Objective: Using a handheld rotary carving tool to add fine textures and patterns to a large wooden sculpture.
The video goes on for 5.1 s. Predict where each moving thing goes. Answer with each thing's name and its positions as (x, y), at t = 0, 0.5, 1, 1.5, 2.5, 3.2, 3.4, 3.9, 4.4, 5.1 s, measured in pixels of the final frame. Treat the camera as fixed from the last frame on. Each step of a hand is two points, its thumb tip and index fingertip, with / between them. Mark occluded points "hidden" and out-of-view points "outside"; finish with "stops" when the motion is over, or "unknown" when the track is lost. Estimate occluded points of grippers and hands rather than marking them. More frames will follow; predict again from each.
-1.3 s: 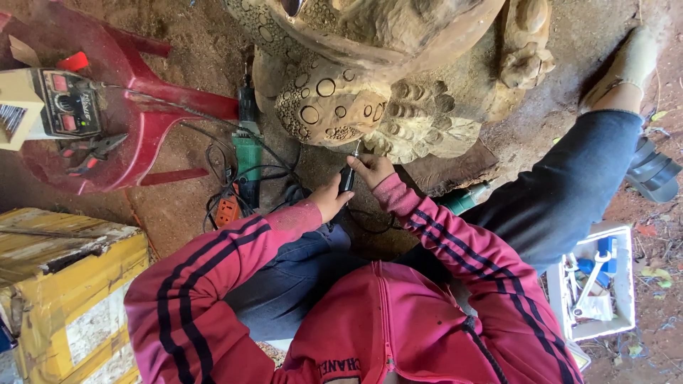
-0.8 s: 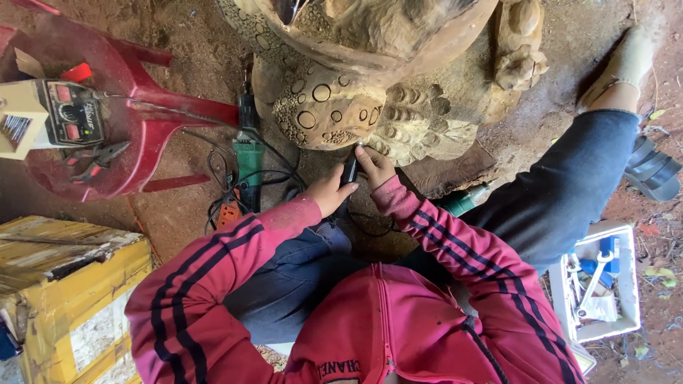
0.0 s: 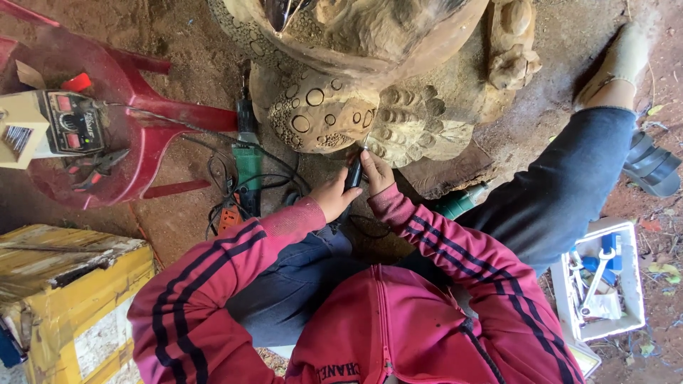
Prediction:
black handheld rotary carving tool: (354, 172) (355, 173) (358, 168) (354, 164) (357, 159) (358, 158) (357, 159) (357, 156) (354, 164) (353, 167)
left hand: (359, 190)/(348, 174) (359, 193)/(346, 180) (359, 187)/(349, 176) (355, 183)/(345, 170) (360, 178)/(346, 167) (361, 177)/(350, 164) (362, 177)/(349, 161) (369, 172)/(351, 154) (368, 180)/(350, 150) (360, 182)/(349, 159)
right hand: (362, 152)/(348, 163) (363, 154)/(353, 165) (374, 147)/(356, 158) (371, 146)/(353, 155) (373, 140)/(347, 149) (372, 142)/(350, 151) (370, 139)/(347, 152) (374, 136)/(349, 149) (358, 139)/(346, 157) (358, 137)/(346, 157)

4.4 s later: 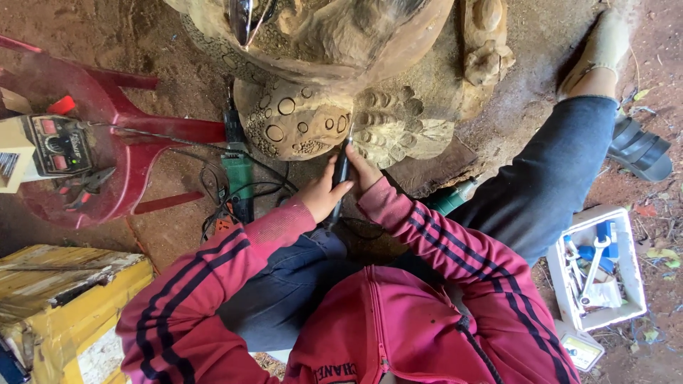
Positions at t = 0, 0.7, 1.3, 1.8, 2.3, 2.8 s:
left hand: (355, 184)/(336, 155) (347, 187)/(336, 164) (348, 191)/(340, 166) (342, 194)/(335, 177) (337, 192)/(329, 178) (336, 188)/(329, 170)
right hand: (342, 144)/(332, 162) (343, 142)/(333, 162) (352, 147)/(336, 164) (354, 153)/(339, 164) stops

